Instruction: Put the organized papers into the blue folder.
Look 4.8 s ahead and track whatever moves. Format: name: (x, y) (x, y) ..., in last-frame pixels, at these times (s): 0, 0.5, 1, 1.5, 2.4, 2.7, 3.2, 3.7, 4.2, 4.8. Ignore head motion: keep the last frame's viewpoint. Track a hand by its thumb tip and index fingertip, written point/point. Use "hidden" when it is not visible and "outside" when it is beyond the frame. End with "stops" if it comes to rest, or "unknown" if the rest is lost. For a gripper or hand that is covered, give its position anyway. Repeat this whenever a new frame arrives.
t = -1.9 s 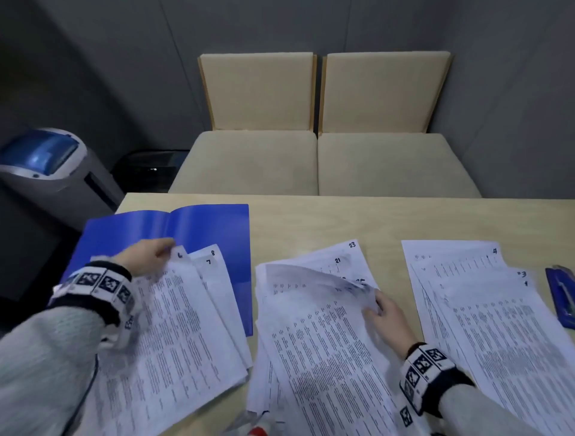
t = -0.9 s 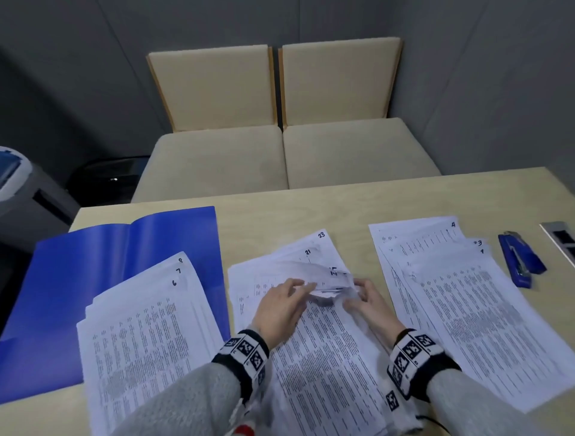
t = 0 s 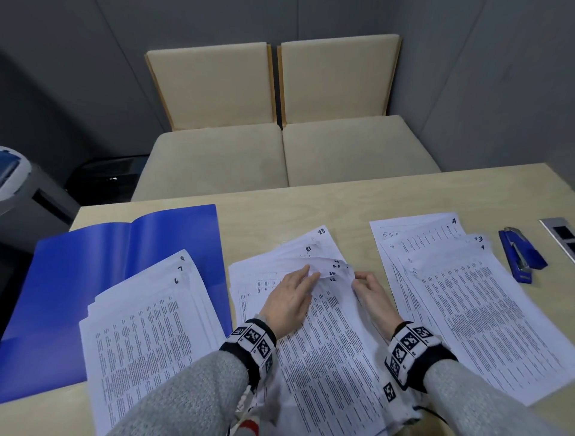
stack of printed papers, top page 6: (151, 349) (151, 349) (151, 349) (151, 349) (164, 365) (156, 364) (165, 348) (148, 333) stops
thick fanned pile of numbered papers: (319, 351) (320, 349) (310, 343) (312, 336) (289, 334) (289, 334) (289, 334) (289, 334) (315, 354) (325, 345)
printed sheet numbered 10: hidden hidden hidden (327, 261) (221, 220) (217, 217) (198, 266) (215, 268) stops
left hand: (310, 293)/(316, 272) (317, 289)/(317, 287) (305, 280)/(308, 268) (293, 295)/(281, 287) (155, 306)/(155, 292) (145, 301)/(143, 298) (161, 283)/(173, 267) (247, 260)/(247, 256) (306, 287)/(308, 281) (326, 293)/(326, 293)
right hand: (352, 281)/(349, 277) (353, 278)/(348, 277) (351, 256)/(347, 247) (334, 237)/(335, 244) (283, 208)/(280, 205) (277, 211)/(276, 208) (223, 239)/(218, 240) (325, 245)/(317, 237) (351, 305)/(357, 286) (355, 301)/(349, 296)

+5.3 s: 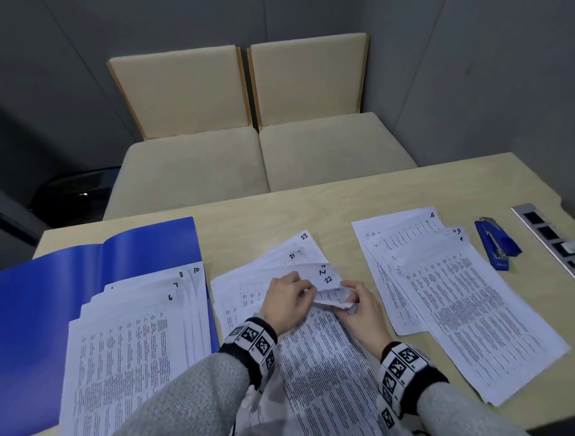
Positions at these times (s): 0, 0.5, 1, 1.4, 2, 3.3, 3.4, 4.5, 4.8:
thick fanned pile of numbered papers: (314, 355) (312, 354) (313, 354) (314, 352) (312, 352) (308, 345) stops
left hand: (315, 287)/(313, 294) (310, 279)/(306, 290) (308, 273)/(312, 276) (303, 275)/(304, 268) (301, 269)/(294, 278) (281, 255)/(283, 244) (284, 257)/(288, 250) (279, 259)/(278, 257) (277, 262)/(274, 261)
right hand: (331, 309)/(339, 288) (333, 309)/(339, 303) (332, 309)/(343, 281) (326, 309)/(336, 305) (328, 304)/(332, 279) (312, 302)/(313, 291) (309, 304)/(312, 291) (313, 304)/(321, 301) (312, 304)/(319, 300)

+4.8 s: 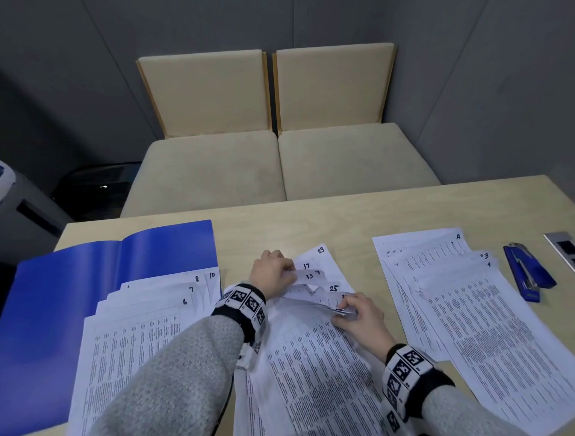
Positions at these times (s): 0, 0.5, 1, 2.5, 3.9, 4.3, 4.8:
stack of printed papers, top page 6: (135, 355) (135, 355) (135, 355) (140, 376) (169, 353) (163, 227) (336, 308)
thick fanned pile of numbered papers: (319, 364) (313, 361) (314, 363) (348, 400) stops
stack of printed papers, top page 1: (488, 330) (488, 330) (488, 330) (488, 330) (488, 330) (488, 330) (474, 324)
printed sheet numbered 9: (310, 276) (293, 278) (308, 280) (238, 256) hidden hidden hidden
left hand: (294, 274)/(291, 273) (293, 267)/(285, 272) (288, 262)/(302, 259) (162, 285)/(165, 281) (116, 329)/(110, 324) (109, 227)/(100, 213) (291, 271)/(273, 257)
right hand: (328, 321)/(336, 318) (331, 324)/(339, 322) (326, 288)/(327, 268) (274, 261)/(271, 248) (204, 329)/(208, 316) (393, 278)/(390, 264) (477, 325)/(515, 297)

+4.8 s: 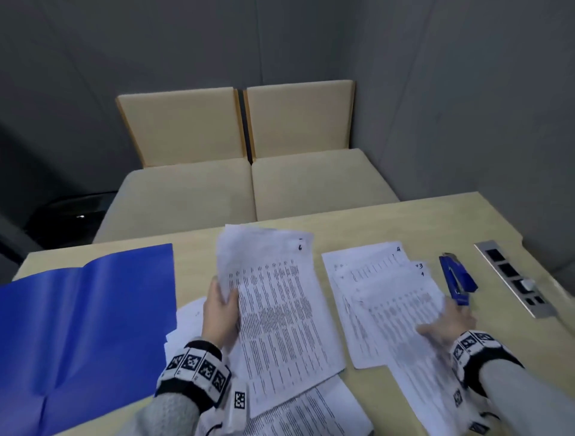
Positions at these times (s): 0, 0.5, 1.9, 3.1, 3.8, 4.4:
stack of printed papers, top page 6: (277, 319) (282, 330) (279, 327) hidden hidden hidden
thick fanned pile of numbered papers: (292, 414) (292, 414) (292, 414) (292, 414) (263, 370) (251, 382)
stack of printed papers, top page 1: (404, 328) (392, 328) (360, 310) (399, 309) stops
left hand: (235, 287)/(221, 275) (235, 301)/(231, 290) (237, 299)/(234, 293) (348, 293)/(334, 274) (227, 331)/(228, 315) (224, 332)/(223, 332)
right hand: (414, 330)/(448, 302) (403, 317)/(439, 297) (396, 284)/(395, 275) (387, 304)/(389, 293) (301, 351)/(302, 335) (277, 330)/(284, 316)

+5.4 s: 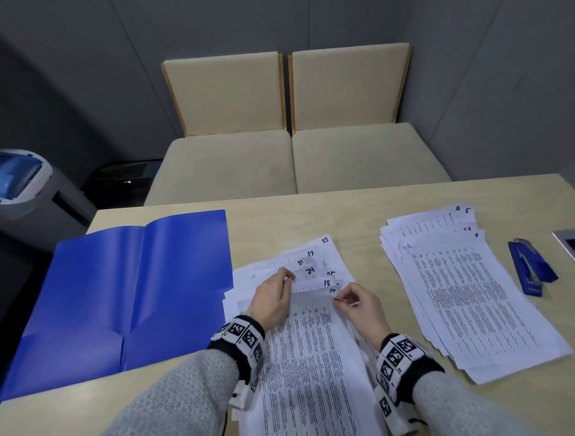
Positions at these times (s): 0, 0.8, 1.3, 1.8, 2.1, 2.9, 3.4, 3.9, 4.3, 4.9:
printed sheet numbered 11: hidden hidden hidden hidden hidden (316, 285) (316, 285) (308, 281) (308, 289) (225, 234)
left hand: (290, 277)/(294, 279) (296, 289)/(299, 282) (294, 281)/(297, 281) (296, 292)/(296, 292) (303, 297)/(300, 296) (298, 285)/(305, 283) (302, 274)/(296, 289) (288, 280)/(289, 270) (288, 279)/(289, 279) (188, 196)/(195, 189)
right hand: (336, 303)/(340, 302) (335, 310)/(338, 306) (337, 306)/(342, 295) (335, 313)/(338, 311) (336, 312)/(344, 292) (326, 315)/(333, 311) (322, 311)/(331, 309) (328, 306)/(336, 306) (327, 311)/(335, 309) (337, 298)/(340, 286)

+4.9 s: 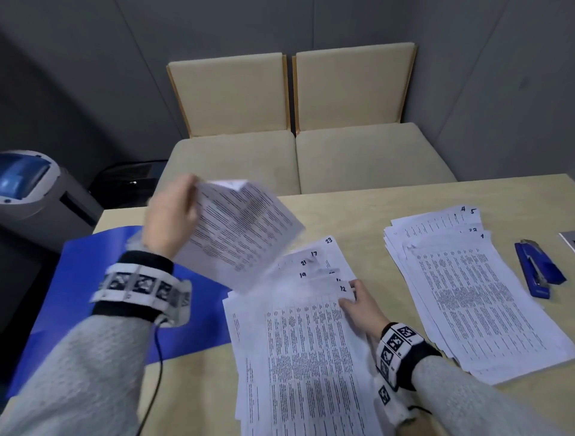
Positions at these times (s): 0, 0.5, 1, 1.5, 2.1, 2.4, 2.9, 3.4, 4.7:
thick fanned pile of numbered papers: (305, 351) (332, 351) (309, 352) stops
printed sheet numbered 11: (229, 234) (250, 341) (308, 365) (311, 368) stops
left hand: (193, 196)/(199, 189) (234, 252)/(236, 256) (304, 296)/(302, 301) (304, 298)/(308, 300) (308, 291)/(309, 287) (310, 293)/(308, 297) (311, 295)/(313, 296) (311, 298)/(310, 300) (316, 294)/(306, 304)
right hand: (340, 299)/(343, 286) (339, 289)/(344, 296) (349, 300)/(351, 301) (331, 316)/(339, 304) (334, 316)/(338, 313) (333, 316)/(340, 313) (331, 316)/(340, 315) (332, 319)/(339, 316) (336, 316)/(340, 314)

